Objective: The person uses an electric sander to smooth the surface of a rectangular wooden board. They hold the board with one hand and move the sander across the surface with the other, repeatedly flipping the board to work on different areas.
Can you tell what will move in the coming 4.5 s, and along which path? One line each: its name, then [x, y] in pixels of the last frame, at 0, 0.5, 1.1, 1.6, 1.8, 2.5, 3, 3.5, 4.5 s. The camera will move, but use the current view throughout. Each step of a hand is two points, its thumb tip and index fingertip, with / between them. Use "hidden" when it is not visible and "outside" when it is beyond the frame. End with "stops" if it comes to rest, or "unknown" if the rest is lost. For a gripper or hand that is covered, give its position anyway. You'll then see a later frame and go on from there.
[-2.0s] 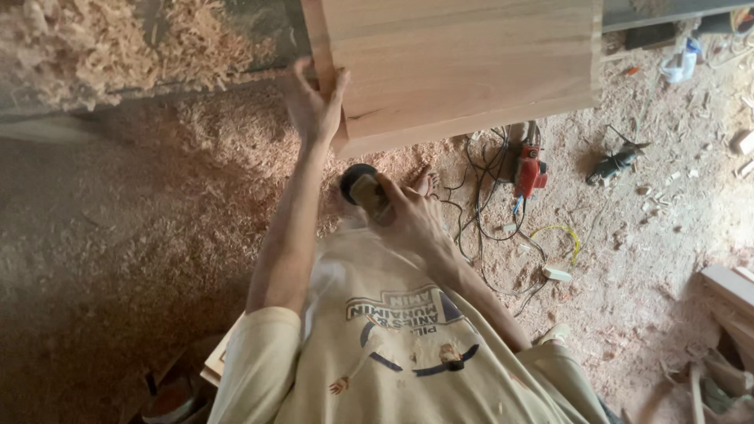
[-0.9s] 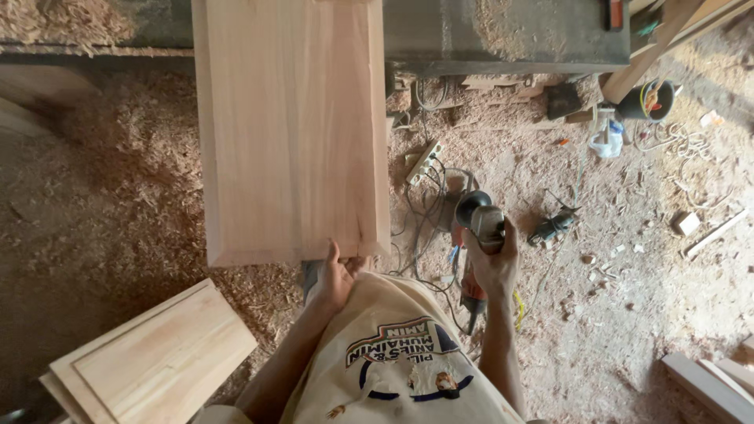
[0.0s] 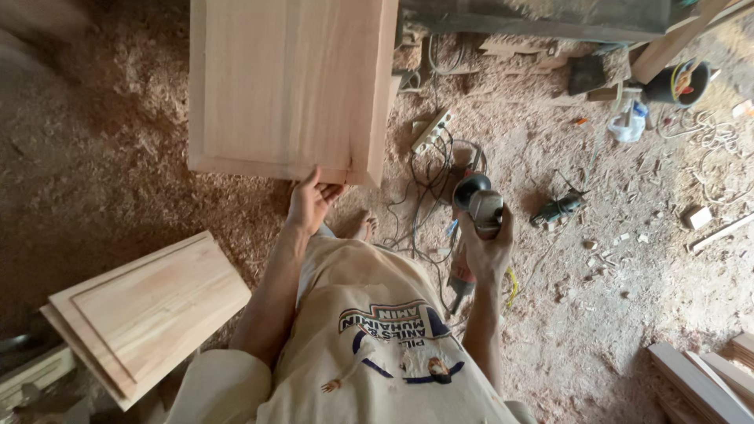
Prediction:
rectangular beveled wooden board: [291, 73] [310, 90] [322, 97] [323, 98] [321, 99] [310, 121] [309, 123] [301, 113] [294, 99]
red electric sander with black disc: [481, 226] [460, 240] [302, 211] [247, 199] [263, 201] [409, 220] [360, 221] [398, 228] [366, 216]
left hand: [317, 168]/[333, 168] [300, 181]/[318, 183] [265, 128]/[234, 81] [266, 122]/[240, 77] [254, 116]/[233, 80] [239, 133]/[218, 94] [248, 135]/[224, 95] [245, 137]/[220, 98] [240, 126]/[214, 90]
right hand: [467, 216]/[503, 201] [445, 228]/[477, 215] [296, 223]/[312, 189] [244, 219]/[257, 175] [263, 220]/[272, 178] [396, 229]/[421, 202] [354, 237]/[373, 203] [393, 246]/[414, 214] [362, 237]/[380, 200]

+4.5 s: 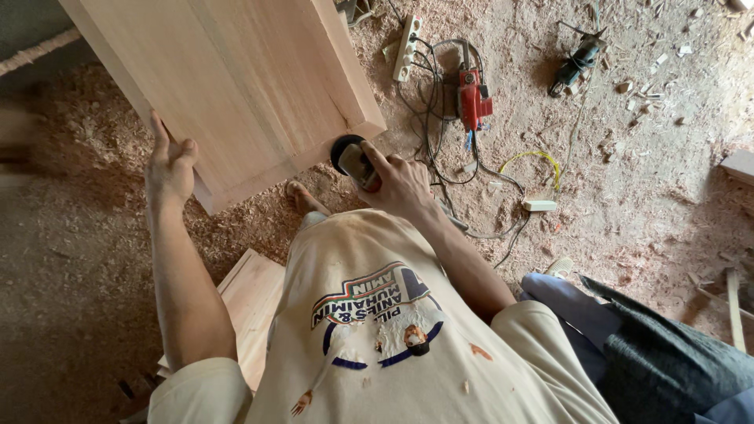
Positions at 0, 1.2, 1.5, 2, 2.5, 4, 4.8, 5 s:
rectangular beveled wooden board: [226, 80] [245, 90] [254, 93] [257, 92] [251, 88] [263, 88] [275, 81] [268, 74]
red electric sander with black disc: [358, 166] [344, 171] [311, 188] [256, 208] [213, 224] [253, 202] [282, 206] [371, 166]
left hand: [189, 137]/[145, 112] [182, 140]/[149, 120] [183, 134]/[154, 113] [193, 127]/[158, 103] [190, 123]/[154, 97] [193, 118]/[161, 92] [203, 127]/[180, 115] [191, 122]/[214, 125]
right hand: [363, 189]/[364, 143] [346, 193]/[345, 144] [316, 204]/[311, 159] [264, 223]/[252, 180] [228, 239]/[207, 198] [257, 209]/[254, 176] [282, 216]/[284, 181] [355, 180]/[383, 144]

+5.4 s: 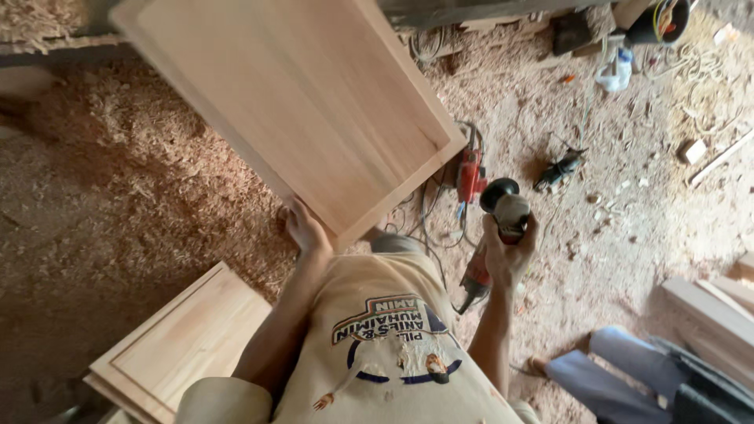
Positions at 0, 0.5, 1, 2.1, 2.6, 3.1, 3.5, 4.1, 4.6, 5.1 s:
rectangular beveled wooden board: [295, 94] [295, 38] [306, 8] [322, 34] [326, 42] [328, 60] [323, 76] [319, 82] [308, 78] [307, 71]
red electric sander with black disc: [502, 231] [540, 218] [527, 200] [317, 166] [222, 162] [325, 166] [438, 165] [496, 166] [486, 173] [504, 159]
left hand: [291, 197]/[295, 193] [380, 124]/[383, 122] [305, 90]/[304, 89] [217, 81]/[174, 42] [233, 85]/[192, 43] [213, 104]/[180, 65] [208, 133]/[173, 96] [214, 143]/[169, 105] [210, 142]/[163, 104] [209, 136]/[161, 100]
right hand: [488, 217]/[526, 206] [532, 206]/[569, 202] [516, 188]/[550, 178] [308, 180]/[326, 141] [223, 185]/[224, 133] [323, 182]/[330, 138] [432, 182]/[444, 142] [490, 180]/[508, 150] [477, 186]/[499, 157] [496, 171]/[519, 145]

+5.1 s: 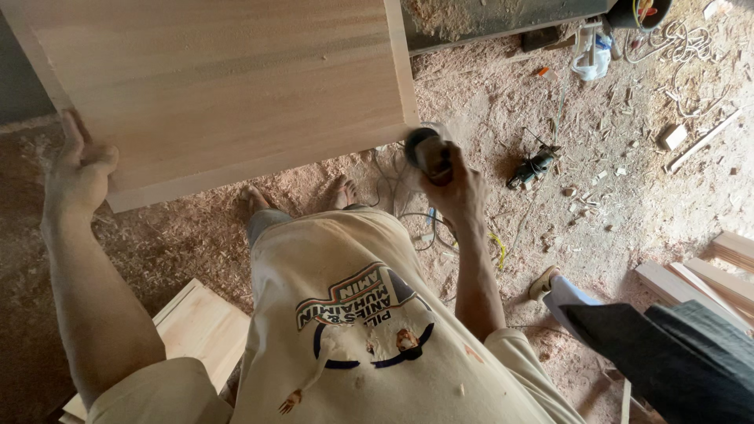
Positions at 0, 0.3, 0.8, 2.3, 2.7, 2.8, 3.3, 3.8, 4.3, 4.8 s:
rectangular beveled wooden board: [224, 78] [226, 78] [224, 76] [245, 79] [241, 65] [242, 64] [225, 59] [268, 52] [294, 6] [232, 31]
red electric sander with black disc: [434, 158] [415, 165] [405, 156] [242, 184] [155, 187] [139, 189] [102, 208] [236, 183] [381, 152] [422, 136]
left hand: [114, 149]/[56, 113] [116, 144]/[59, 108] [115, 146]/[59, 110] [122, 125]/[74, 80] [132, 114]/[94, 72] [134, 111]/[102, 72] [136, 103]/[93, 59] [146, 87]/[160, 98] [186, 92]/[200, 106] [152, 132]/[151, 133]
right hand: [426, 170]/[447, 143] [406, 181]/[428, 149] [400, 172]/[415, 139] [239, 203]/[245, 158] [160, 207]/[156, 162] [141, 209]/[135, 161] [113, 228]/[87, 179] [222, 198]/[246, 157] [358, 148]/[396, 121] [403, 128]/[437, 109]

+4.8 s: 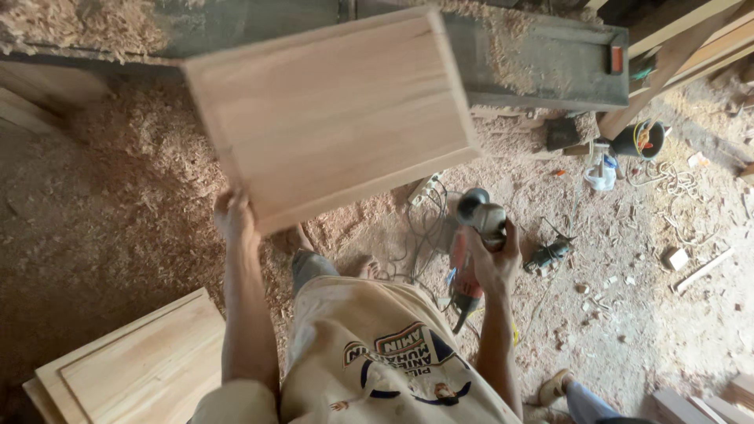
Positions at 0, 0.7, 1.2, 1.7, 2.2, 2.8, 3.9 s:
rectangular beveled wooden board: [333, 118] [325, 110] [323, 102] [333, 145] [351, 178] [354, 192] [336, 191]
red electric sander with black disc: [484, 239] [499, 237] [496, 252] [466, 265] [334, 287] [301, 285] [383, 292]
left hand: [244, 187]/[242, 187] [347, 225]/[371, 232] [352, 217]/[366, 221] [259, 196]/[240, 187] [299, 214]/[271, 174] [300, 217]/[275, 178] [290, 231]/[259, 192]
right hand: [470, 230]/[500, 217] [491, 226]/[520, 218] [485, 243]/[510, 234] [450, 260]/[477, 239] [322, 305]/[349, 265] [301, 304]/[311, 262] [376, 311]/[399, 277]

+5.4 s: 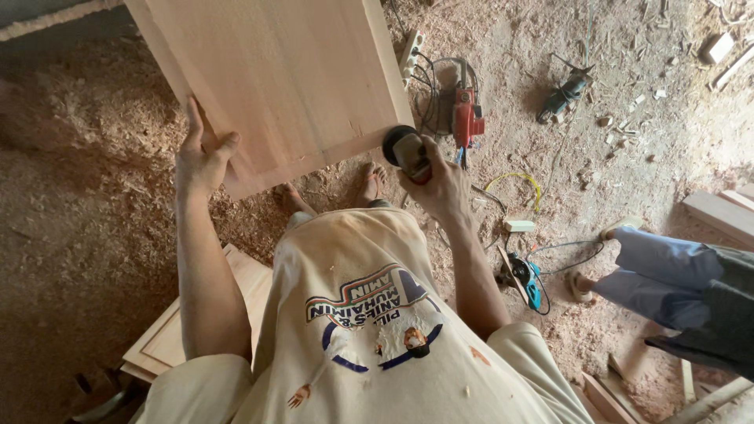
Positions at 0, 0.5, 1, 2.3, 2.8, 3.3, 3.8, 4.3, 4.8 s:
rectangular beveled wooden board: [277, 75] [277, 84] [276, 83] [273, 77] [281, 79] [272, 69] [281, 49] outside outside
red electric sander with black disc: [411, 155] [342, 173] [269, 194] [232, 210] [298, 183] [391, 144] [487, 172] [498, 152] [497, 59]
left hand: [238, 133]/[184, 97] [235, 134]/[184, 98] [240, 125]/[188, 88] [248, 120]/[195, 83] [241, 120]/[191, 82] [232, 121]/[180, 82] [220, 136]/[225, 130] [256, 154]/[263, 159] [450, 135]/[451, 131]
right hand: [405, 172]/[425, 136] [339, 193]/[348, 149] [269, 210]/[269, 167] [247, 233]/[238, 187] [300, 202]/[303, 161] [388, 163]/[400, 126] [473, 160]/[505, 142] [509, 124]/[537, 109] outside

